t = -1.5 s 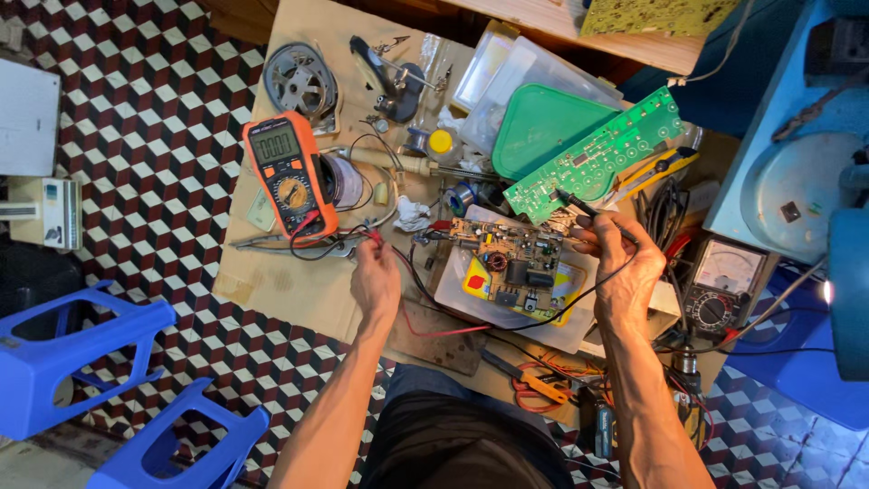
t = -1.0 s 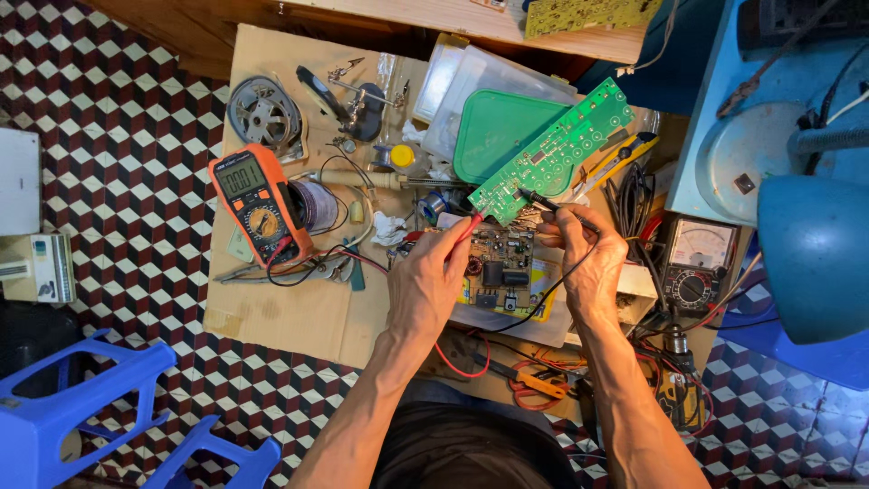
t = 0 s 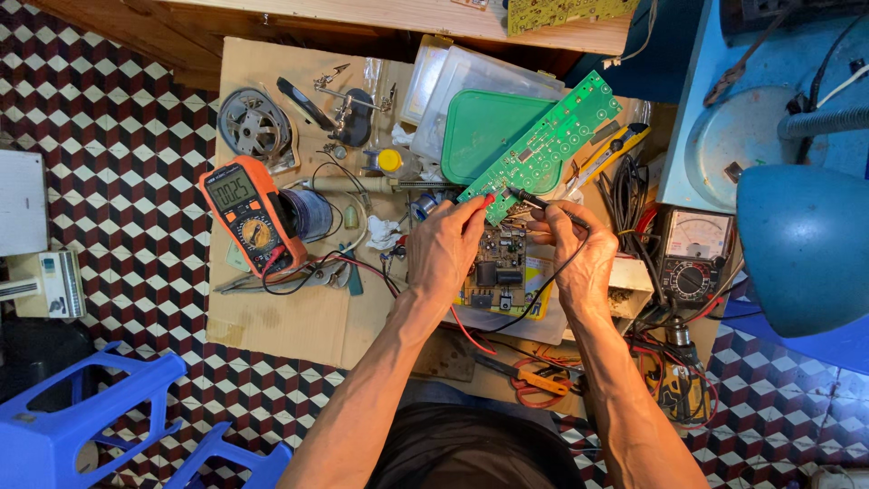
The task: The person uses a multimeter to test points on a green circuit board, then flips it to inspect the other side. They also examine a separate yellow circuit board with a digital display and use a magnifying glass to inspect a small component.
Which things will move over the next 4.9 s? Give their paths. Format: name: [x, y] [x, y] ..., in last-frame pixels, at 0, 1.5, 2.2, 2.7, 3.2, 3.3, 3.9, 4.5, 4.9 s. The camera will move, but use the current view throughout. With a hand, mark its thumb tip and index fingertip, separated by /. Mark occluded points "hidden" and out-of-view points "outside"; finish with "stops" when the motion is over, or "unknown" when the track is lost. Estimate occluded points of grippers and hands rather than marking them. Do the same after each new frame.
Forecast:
red multimeter probe: [483, 204] [475, 195] [444, 191] [395, 266] [393, 225] [388, 222] [433, 199] [456, 196] [457, 197]
black multimeter probe: [532, 200] [520, 190] [576, 184] [540, 230] [584, 221] [573, 202] [568, 192] [520, 193] [517, 193]
long green circuit board: [540, 147] [540, 147] [540, 147] [540, 147] [540, 147] [540, 147] [520, 126] [530, 137] [530, 137]
left hand: [482, 214]/[480, 197] [472, 203]/[468, 193] [447, 204]/[441, 189] [396, 283]/[391, 257] [413, 246]/[403, 226] [417, 241]/[402, 227] [442, 205]/[444, 189] [470, 197]/[466, 186] [471, 196]/[468, 187]
right hand: [555, 208]/[546, 206] [541, 198]/[540, 194] [592, 203]/[589, 198] [554, 244]/[558, 232] [598, 232]/[599, 220] [588, 210]/[590, 201] [580, 206]/[578, 192] [541, 200]/[535, 194] [537, 200]/[532, 195]

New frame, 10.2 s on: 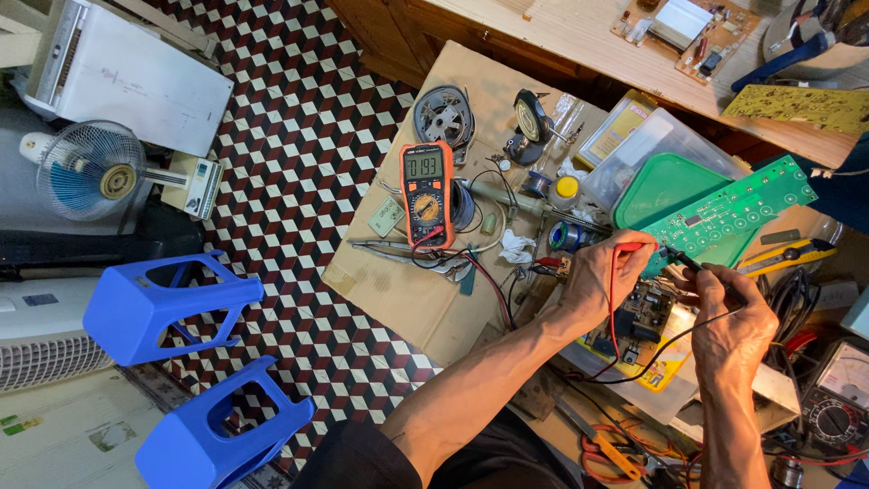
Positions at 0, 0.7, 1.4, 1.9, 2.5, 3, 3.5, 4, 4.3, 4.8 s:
red multimeter probe: [635, 246] [636, 245] [637, 245] [636, 251] [635, 251] [557, 256] [555, 326] [616, 327] [617, 316] [617, 319]
black multimeter probe: [687, 262] [687, 262] [687, 261] [692, 270] [693, 271] [734, 359] [652, 414] [702, 391] [700, 364] [678, 348]
left hand: [650, 252]/[649, 239] [651, 251]/[649, 240] [651, 248]/[649, 239] [651, 253]/[648, 247] [648, 255]/[648, 248] [573, 260]/[574, 247] [571, 332]/[571, 321] [626, 332]/[632, 316] [626, 323]/[629, 305] [624, 328]/[626, 308]
right hand: [707, 273]/[700, 270] [708, 274]/[702, 271] [708, 273]/[703, 270] [716, 285]/[707, 279] [719, 286]/[708, 279] [746, 387]/[749, 369] [652, 438]/[660, 420] [710, 420]/[713, 398] [702, 381]/[704, 364] [677, 360]/[681, 346]

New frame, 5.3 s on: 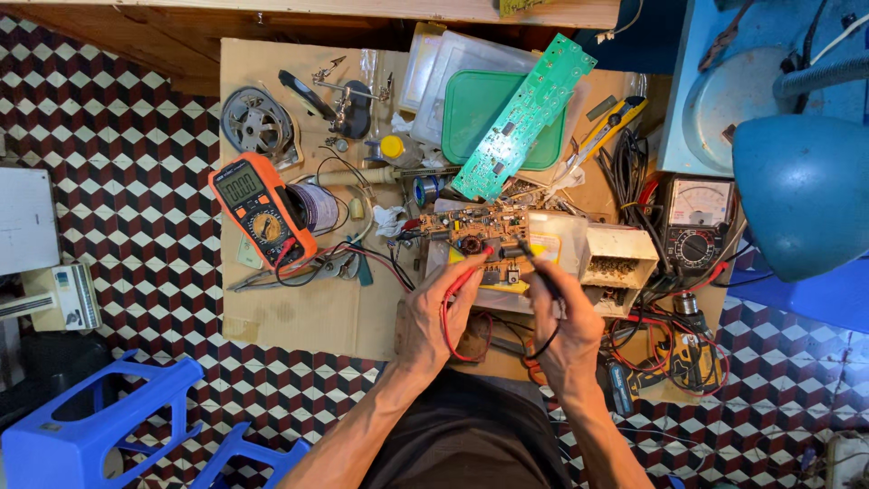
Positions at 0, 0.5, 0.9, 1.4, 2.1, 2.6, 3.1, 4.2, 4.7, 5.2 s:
red multimeter probe: [464, 276] [486, 294] [489, 321] [502, 270] [503, 287] [446, 229] [452, 235] [461, 238] [456, 227] [453, 224]
black multimeter probe: [542, 273] [550, 301] [533, 324] [564, 265] [562, 235] [507, 236] [496, 237] [495, 236] [487, 225] [486, 219]
left hand: [476, 279]/[479, 256] [492, 304]/[496, 275] [494, 329]/[501, 300] [507, 276]/[512, 256] [497, 323]/[513, 302] [449, 253]/[449, 227] [454, 254]/[456, 230] [464, 254]/[466, 226] [458, 245]/[459, 223] [455, 246]/[456, 218]
right hand: [531, 283]/[536, 260] [540, 329]/[547, 303] [521, 345]/[533, 314] [568, 291]/[575, 266] [571, 254]/[574, 238] [514, 259]/[517, 239] [496, 253]/[498, 231] [490, 247]/[493, 227] [486, 237]/[488, 219] [489, 233]/[491, 216]

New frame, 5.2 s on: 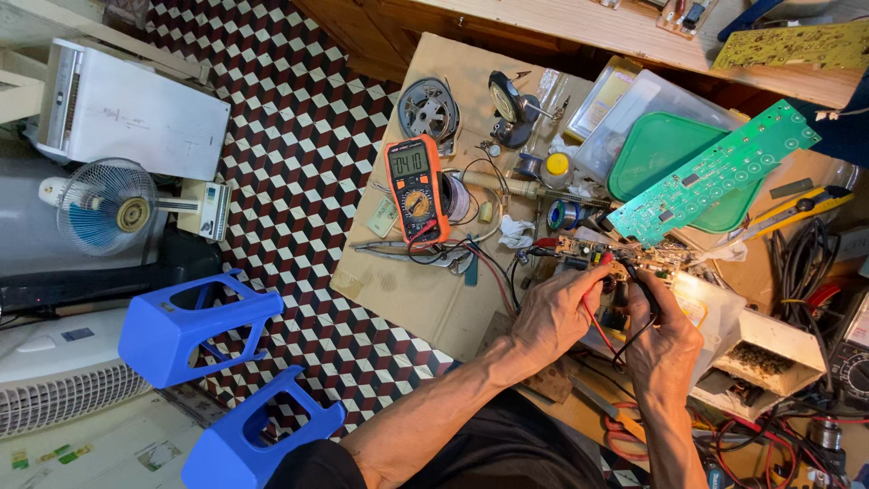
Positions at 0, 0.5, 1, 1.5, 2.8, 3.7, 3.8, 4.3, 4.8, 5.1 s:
red multimeter probe: [599, 269] [599, 271] [605, 275] [605, 276] [602, 269] [614, 305] [616, 329] [657, 375] [659, 377] [633, 379]
black multimeter probe: [635, 276] [636, 277] [644, 286] [643, 285] [639, 276] [681, 324] [689, 349] [662, 386] [585, 399] [568, 385]
left hand: [594, 292]/[605, 265] [594, 292]/[606, 263] [598, 297]/[610, 270] [596, 298]/[609, 270] [597, 290]/[607, 264] [599, 332]/[612, 314] [605, 352]/[621, 336] [613, 391]/[662, 378] [597, 355]/[637, 380] [573, 343]/[607, 362]
right hand: [636, 291]/[641, 274] [635, 290]/[638, 276] [638, 297]/[643, 278] [640, 297]/[645, 278] [636, 285]/[637, 271] [678, 352]/[686, 333] [683, 379]/[693, 360] [635, 428]/[658, 396] [597, 422]/[604, 390] [623, 423]/[631, 401]

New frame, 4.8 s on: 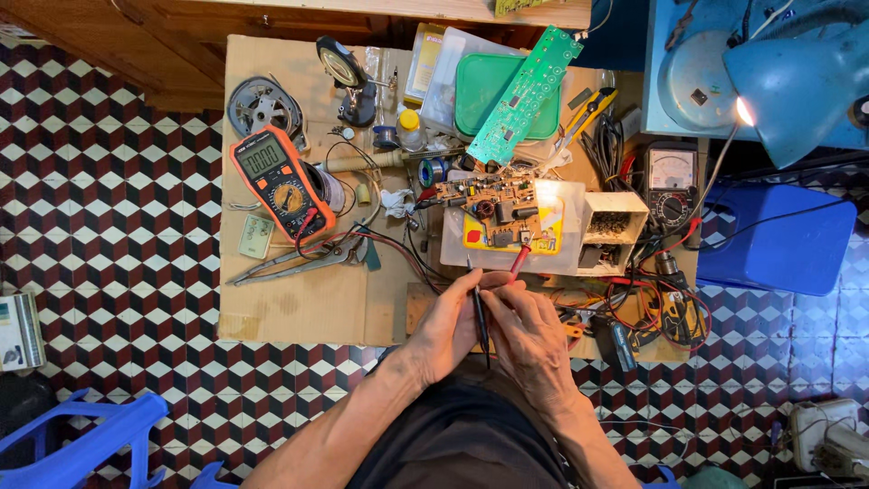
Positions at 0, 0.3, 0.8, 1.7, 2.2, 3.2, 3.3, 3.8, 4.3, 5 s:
red multimeter probe: [520, 261] [504, 271] [576, 247] [539, 239] [540, 249] [406, 266] [400, 272] [399, 275] stops
black multimeter probe: [479, 310] [462, 304] [396, 249] [397, 263] [402, 264] [394, 269] [386, 268] [388, 270] stops
brown circuit board with components: [501, 205] [501, 205] [501, 205] [498, 214] [501, 225] [498, 216] stops
left hand: [474, 270]/[510, 276] [452, 266]/[484, 273] [409, 245]/[420, 256] [416, 252]/[414, 274] [421, 254]/[419, 278] [399, 276]/[415, 276] [395, 270]/[406, 270] [428, 218]/[433, 212] [559, 191]/[552, 185] [506, 235]/[500, 219]
right hand: [494, 321]/[487, 289] [511, 310]/[508, 286] [577, 267]/[581, 251] [542, 255]/[544, 240] [542, 264]/[546, 250] [428, 320]/[408, 283] [434, 317]/[419, 283] [526, 302]/[531, 278] [858, 95]/[844, 90] outside

